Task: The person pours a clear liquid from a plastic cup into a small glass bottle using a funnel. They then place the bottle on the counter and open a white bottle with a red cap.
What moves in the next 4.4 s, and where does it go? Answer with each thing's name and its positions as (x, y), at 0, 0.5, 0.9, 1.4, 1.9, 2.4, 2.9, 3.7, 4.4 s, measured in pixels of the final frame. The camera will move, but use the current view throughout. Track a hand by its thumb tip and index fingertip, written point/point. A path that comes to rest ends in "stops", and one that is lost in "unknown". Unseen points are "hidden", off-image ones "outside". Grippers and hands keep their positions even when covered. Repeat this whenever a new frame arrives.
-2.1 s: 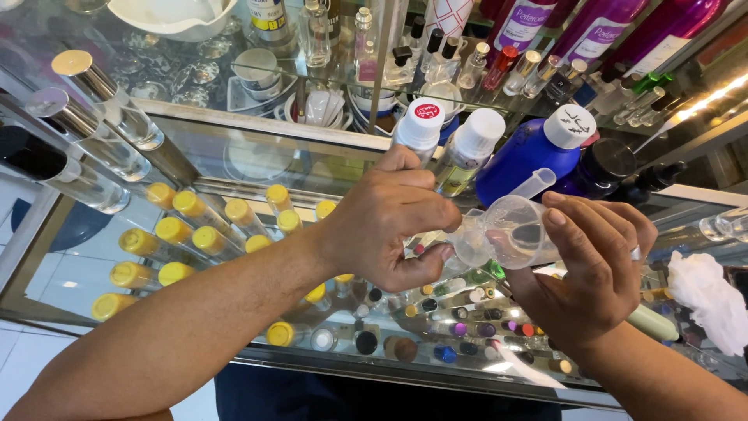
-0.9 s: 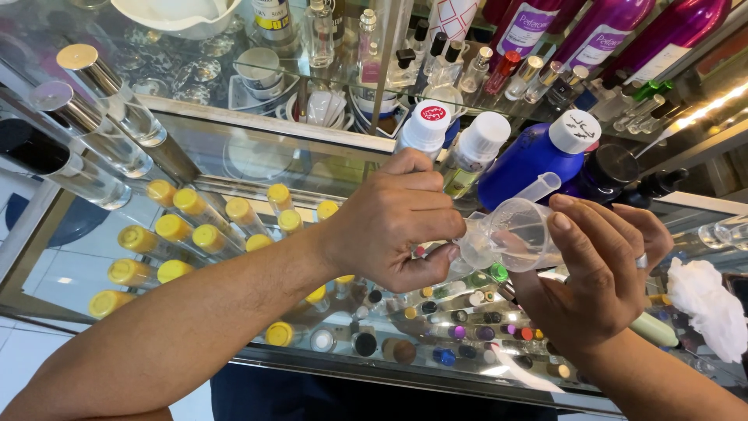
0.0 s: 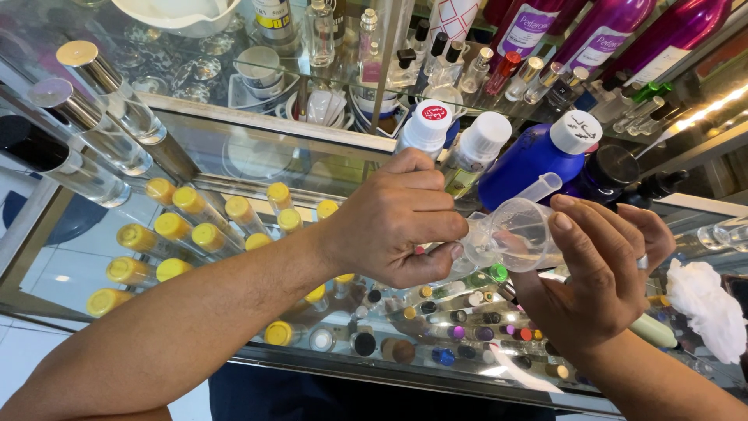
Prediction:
left hand: (459, 239)/(453, 237) (459, 239)/(452, 237) (460, 238)/(453, 236) (459, 238)/(450, 237) (460, 239)/(450, 238) (458, 242)/(460, 234) (460, 257)/(466, 234) (464, 297)/(457, 252) (464, 294)/(463, 247)
right hand: (537, 251)/(557, 223) (540, 248)/(556, 224) (537, 248)/(555, 224) (539, 245)/(553, 225) (535, 240)/(551, 226) (538, 243)/(552, 225) (540, 244)/(552, 226) (542, 247)/(550, 227) (525, 238)/(549, 226)

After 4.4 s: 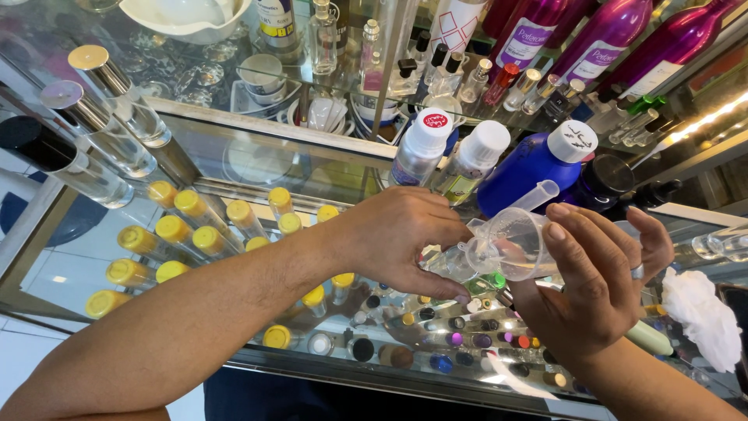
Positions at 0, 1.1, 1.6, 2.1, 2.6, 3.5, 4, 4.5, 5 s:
left hand: (464, 299)/(463, 253) (464, 297)/(460, 253) (464, 298)/(458, 255) (466, 297)/(451, 256) (466, 297)/(453, 256) (461, 302)/(471, 250) (465, 289)/(482, 246) (466, 262)/(457, 250) (467, 254)/(454, 250)

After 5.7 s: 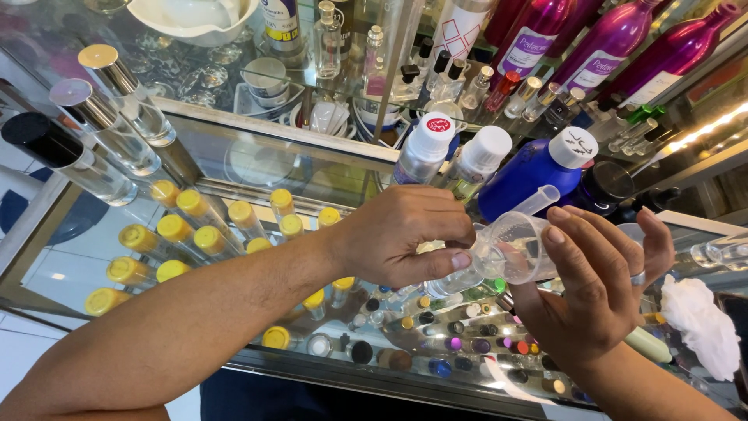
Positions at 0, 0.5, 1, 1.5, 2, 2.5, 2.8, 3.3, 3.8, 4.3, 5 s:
clear plastic measuring cup: (543, 249) (544, 249) (544, 250) (544, 249) (544, 250) (544, 251) (544, 250) (546, 250) (552, 249) (557, 250) (560, 249)
left hand: (469, 257)/(459, 254) (467, 254)/(466, 252) (468, 253)/(467, 251) (468, 252)/(467, 251) (468, 253)/(469, 250) (467, 252)/(468, 251) (467, 251)/(469, 250) (467, 253)/(470, 251) (469, 253)/(471, 250) (469, 254)/(472, 250) (470, 256)/(476, 247)

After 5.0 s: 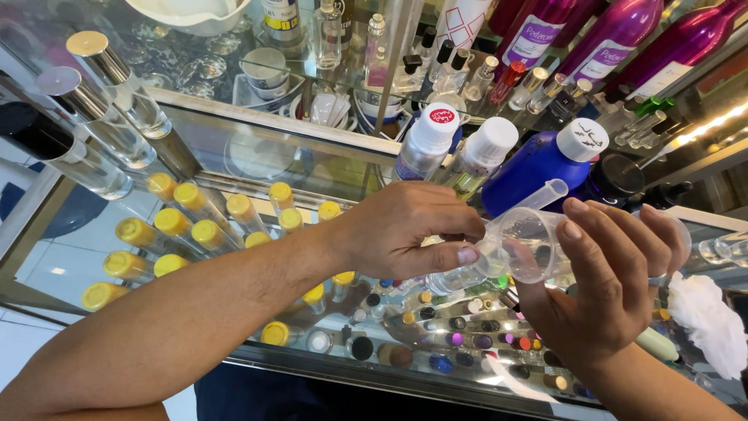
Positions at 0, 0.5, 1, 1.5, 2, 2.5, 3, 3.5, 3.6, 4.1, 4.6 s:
clear plastic measuring cup: (566, 246) (575, 244) (566, 242) (581, 241) (573, 232) (563, 227) (569, 230) (647, 320) (672, 387) (502, 410) (368, 416)
small clear plastic funnel: (494, 256) (494, 255) (493, 257) (493, 259) (500, 259) (505, 267) (512, 276) (511, 271) (519, 278) stops
left hand: (473, 253)/(478, 243) (473, 254)/(479, 242) (474, 254)/(477, 244) (476, 275)/(485, 248) (471, 304)/(484, 260) (477, 307)/(460, 267) (484, 315)/(459, 270) (479, 318)/(488, 262) (476, 331)/(498, 247) outside/(572, 366) outside/(400, 374)
right hand: (521, 245)/(560, 229) (519, 263)/(559, 233) (516, 242)/(568, 226) (557, 265)/(536, 247) (541, 235)/(537, 238) (545, 231)/(535, 235) (539, 235)/(523, 238) (615, 344)/(729, 313) (618, 403)/(723, 365) outside/(546, 407) outside/(518, 399)

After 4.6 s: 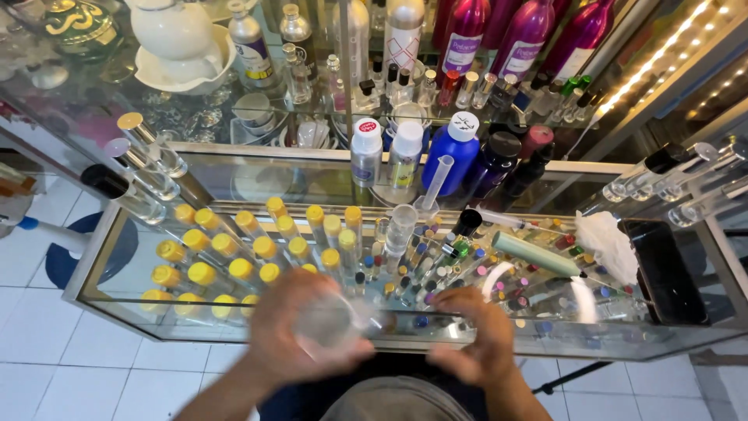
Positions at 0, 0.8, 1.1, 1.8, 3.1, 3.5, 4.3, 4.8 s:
clear plastic measuring cup: (331, 326) (315, 150) stops
small clear plastic funnel: (404, 216) (404, 216) (404, 216) (404, 216) (562, 185) (547, 191) (534, 196) (534, 196)
left hand: (367, 346)/(336, 287) (331, 156)/(311, 120) (330, 158)/(284, 98) (383, 292)/(361, 268) (394, 294)/(374, 270) (393, 292)/(373, 269) (394, 289)/(371, 251) (407, 265)/(396, 219)
right hand: (429, 345)/(439, 311) (466, 299)/(498, 313) (472, 298)/(505, 312) (440, 260)/(437, 234) (564, 187)/(576, 185) (554, 190)/(549, 182) (449, 271)/(447, 256) (454, 269)/(453, 257)

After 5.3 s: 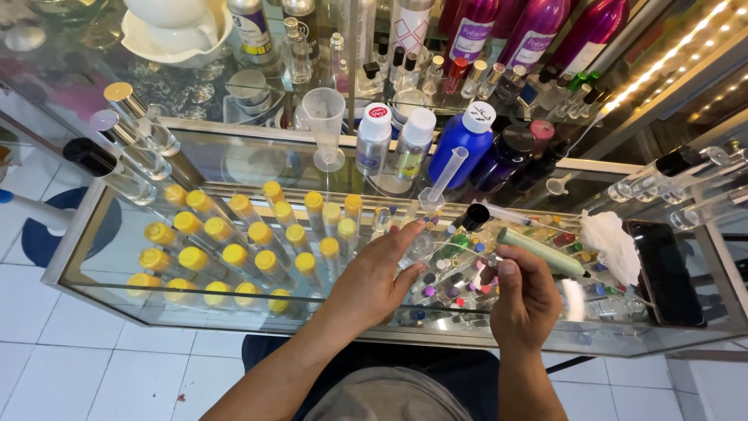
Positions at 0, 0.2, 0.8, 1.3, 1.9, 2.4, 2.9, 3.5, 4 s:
small clear glass bottle: (418, 246) (419, 247) (414, 252) (414, 256) (415, 254) (413, 259) (414, 260) (407, 260) (342, 236)
spray pump top with thin tube: (491, 257) (485, 254) (422, 235) (419, 235) (430, 242) (420, 234) (425, 249) (415, 231) (338, 208)
left hand: (422, 271)/(422, 225) (423, 273)/(423, 227) (425, 272)/(420, 228) (426, 278)/(418, 236) (421, 274)/(415, 233) (426, 276)/(421, 237) (422, 277)/(422, 239) (421, 276)/(415, 237) (353, 253)/(344, 219)
right hand: (507, 266)/(501, 255) (498, 261)/(494, 249) (435, 245)/(424, 245) (422, 258)/(431, 251) (414, 259)/(445, 243) (419, 258)/(431, 253) (418, 271)/(425, 246) (424, 255)/(405, 236) (462, 254)/(417, 245)

